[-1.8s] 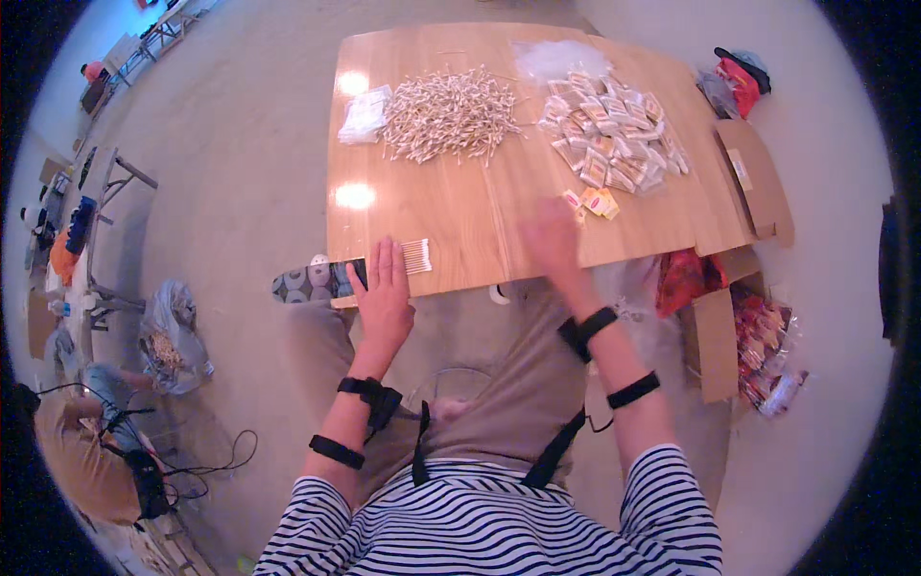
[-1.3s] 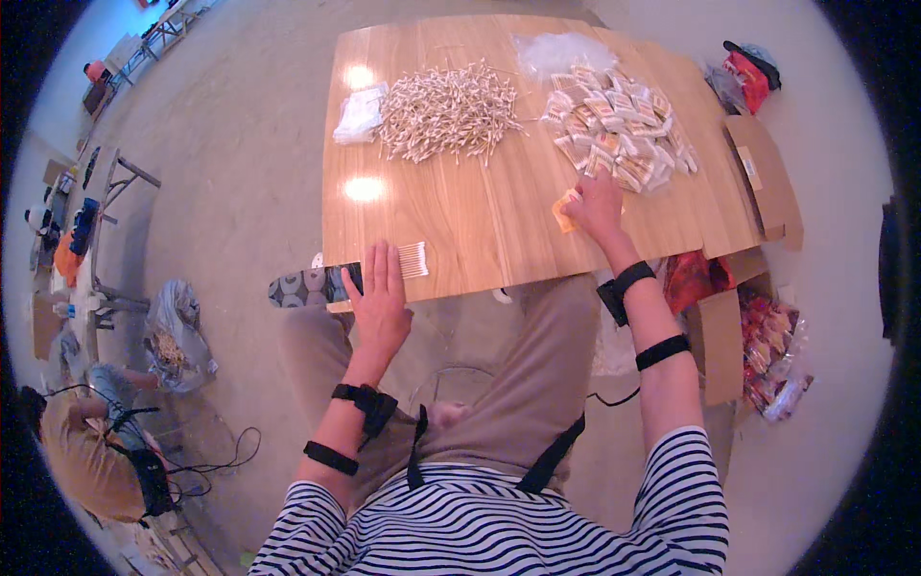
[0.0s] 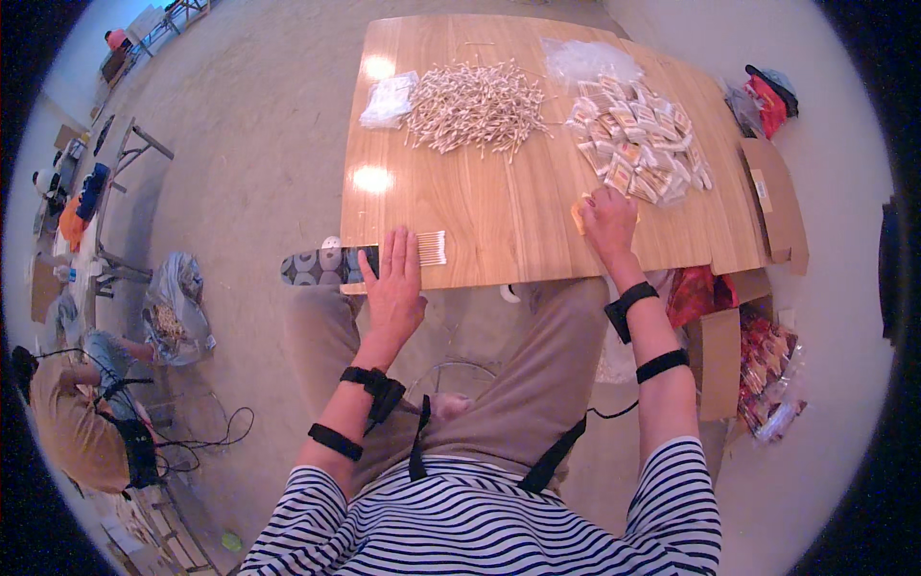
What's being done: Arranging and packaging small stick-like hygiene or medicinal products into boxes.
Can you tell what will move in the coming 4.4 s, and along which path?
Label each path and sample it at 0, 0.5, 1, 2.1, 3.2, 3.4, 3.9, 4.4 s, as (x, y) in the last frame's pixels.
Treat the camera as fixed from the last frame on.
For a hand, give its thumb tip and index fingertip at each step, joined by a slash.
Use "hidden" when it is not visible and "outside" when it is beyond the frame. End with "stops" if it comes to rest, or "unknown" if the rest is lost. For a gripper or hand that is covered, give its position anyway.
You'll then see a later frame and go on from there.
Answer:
yellow label card: (580, 215) (561, 198) (435, 243) (425, 245) (430, 251) (431, 252) (427, 249) hidden
left hand: (411, 295)/(411, 236) (422, 297)/(414, 234) (409, 305)/(394, 243) (410, 303)/(411, 246) (427, 300)/(426, 245) (427, 308)/(421, 243) (363, 290)/(335, 256) (361, 276)/(348, 264)
right hand: (584, 205)/(592, 201) (560, 196)/(567, 198) (440, 235)/(451, 237) (441, 286)/(434, 212) (436, 299)/(430, 225) stops

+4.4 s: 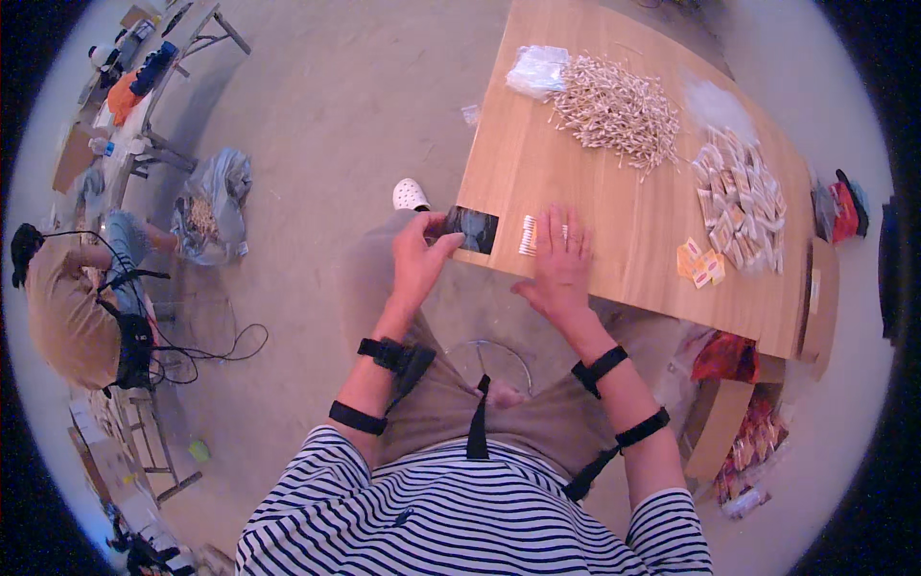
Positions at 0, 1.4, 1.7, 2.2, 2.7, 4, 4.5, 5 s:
small clear plastic bag: hidden (524, 82) (461, 185) (458, 200) (473, 226) (482, 265) (393, 230) (350, 195)
left hand: (458, 239)/(445, 221) (509, 80)/(509, 75) (463, 189)/(457, 186) (446, 206)/(444, 189) (461, 236)/(472, 215) (484, 287)/(478, 276) (408, 243)/(400, 248) (370, 197)/(365, 206)
right hand: (519, 287)/(544, 215) (520, 279)/(534, 227) (522, 278)/(539, 219) (518, 277)/(541, 213) (512, 279)/(551, 207) (503, 275)/(508, 273) (522, 280)/(559, 213) (522, 291)/(556, 223)

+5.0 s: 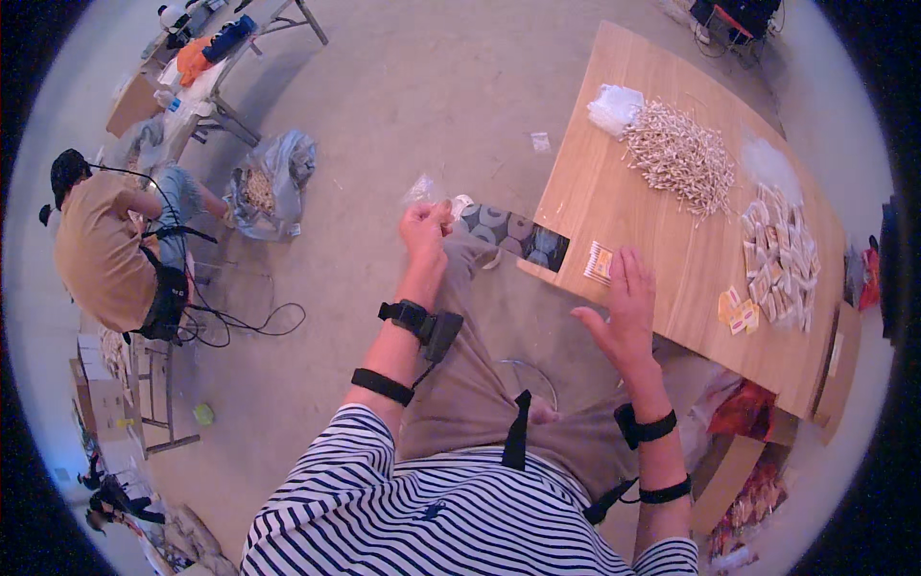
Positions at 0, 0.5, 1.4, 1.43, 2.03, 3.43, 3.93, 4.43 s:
small clear plastic bag: (427, 196) (426, 194) (431, 191) (430, 191) (449, 199) (491, 224) (487, 225) (495, 224)
left hand: (447, 201)/(440, 209) (446, 198)/(438, 206) (452, 198)/(443, 206) (453, 198)/(444, 206) (471, 210)/(458, 206) (515, 230)/(498, 221) (513, 230)/(496, 224) (537, 252)/(542, 251)

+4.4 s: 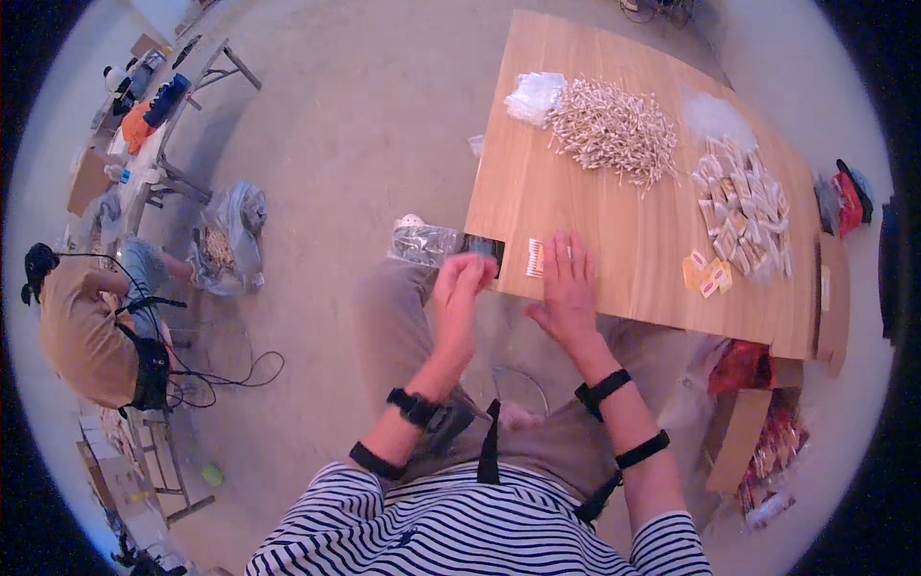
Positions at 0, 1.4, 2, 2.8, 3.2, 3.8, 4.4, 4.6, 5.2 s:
aligned row of cotton swabs: (540, 258) (536, 256) (535, 258) (463, 248) (479, 246) (464, 247) (450, 248) stops
small clear plastic bag: (426, 243) (440, 241) (441, 260) (409, 243) (410, 241) (406, 241) (425, 243) (421, 245) (415, 246)
left hand: (474, 263)/(481, 259) (460, 252)/(440, 231) (451, 249)/(444, 238) (445, 242)/(445, 232) (447, 241)/(446, 232) (448, 244)/(441, 233) (434, 257)/(425, 259) (429, 269)/(431, 284) (432, 231)/(439, 235)
right hand: (532, 312)/(551, 242) (524, 306)/(549, 238) (522, 310)/(549, 238) (466, 301)/(474, 233) (455, 287)/(468, 230) (451, 269)/(467, 227) (442, 277)/(463, 228) (445, 274)/(464, 228) (449, 266)/(461, 229)

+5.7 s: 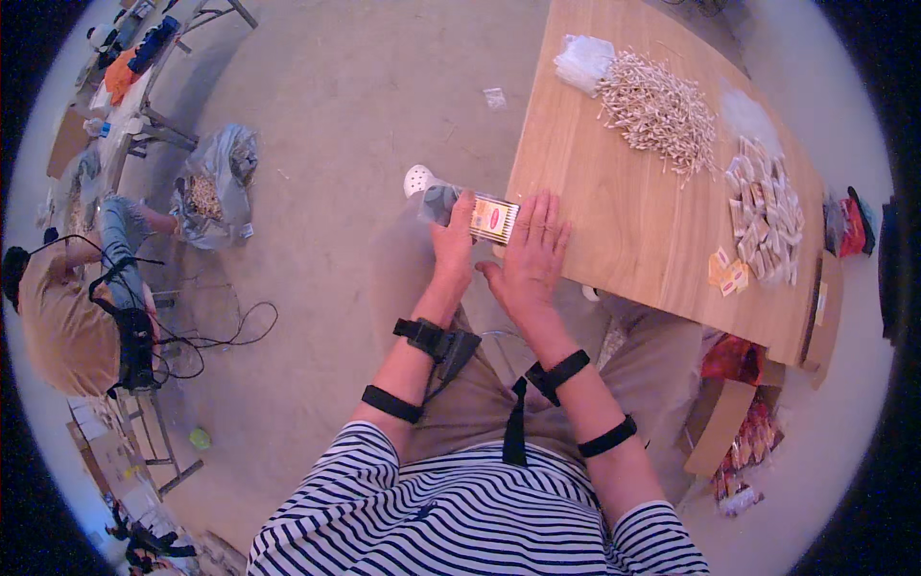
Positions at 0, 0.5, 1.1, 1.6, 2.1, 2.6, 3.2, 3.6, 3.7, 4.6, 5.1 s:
small loose bunch of cotton swabs: hidden hidden hidden hidden hidden hidden hidden (636, 144) (637, 151) (631, 193) (614, 199)
left hand: (466, 192)/(464, 195) (467, 194)/(468, 198) (466, 194)/(466, 197) (465, 193)/(462, 196) (465, 196)/(460, 196) (465, 191)/(467, 196) (466, 232)/(467, 246) (513, 276)/(506, 275) (527, 269)/(519, 267) (610, 235)/(624, 211) (603, 260)/(613, 244)
right hand: (485, 265)/(532, 198) (482, 256)/(527, 197) (483, 262)/(530, 202) (488, 262)/(528, 196) (488, 268)/(527, 203) (495, 260)/(519, 203) (523, 233)/(551, 190) (596, 161)/(619, 138) (602, 169)/(625, 148) (637, 226)/(638, 196) (637, 233)/(641, 230)

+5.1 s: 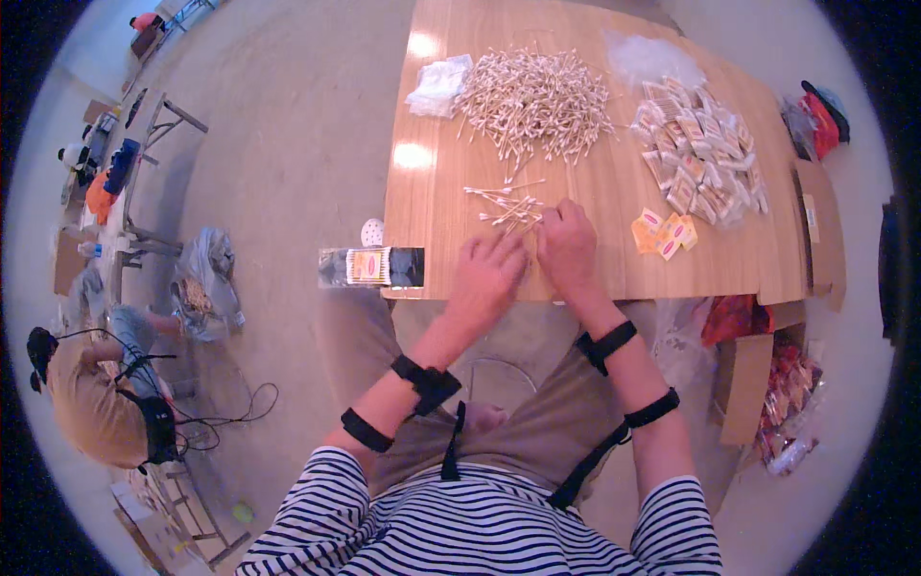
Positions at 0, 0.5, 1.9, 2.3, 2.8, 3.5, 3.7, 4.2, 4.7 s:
small loose bunch of cotton swabs: (508, 204) (501, 193) (498, 187) (512, 186) (519, 198) stops
left hand: (512, 268)/(517, 249) (490, 260)/(490, 236) (515, 315)/(504, 242) unknown
right hand: (544, 228)/(547, 224) (530, 217)/(533, 213) (519, 207)/(520, 204) (536, 199)/(537, 197) (556, 199)/(559, 189) (527, 231)/(531, 229) (522, 232)/(525, 231) (517, 230)/(517, 225) (531, 227)/(529, 223)

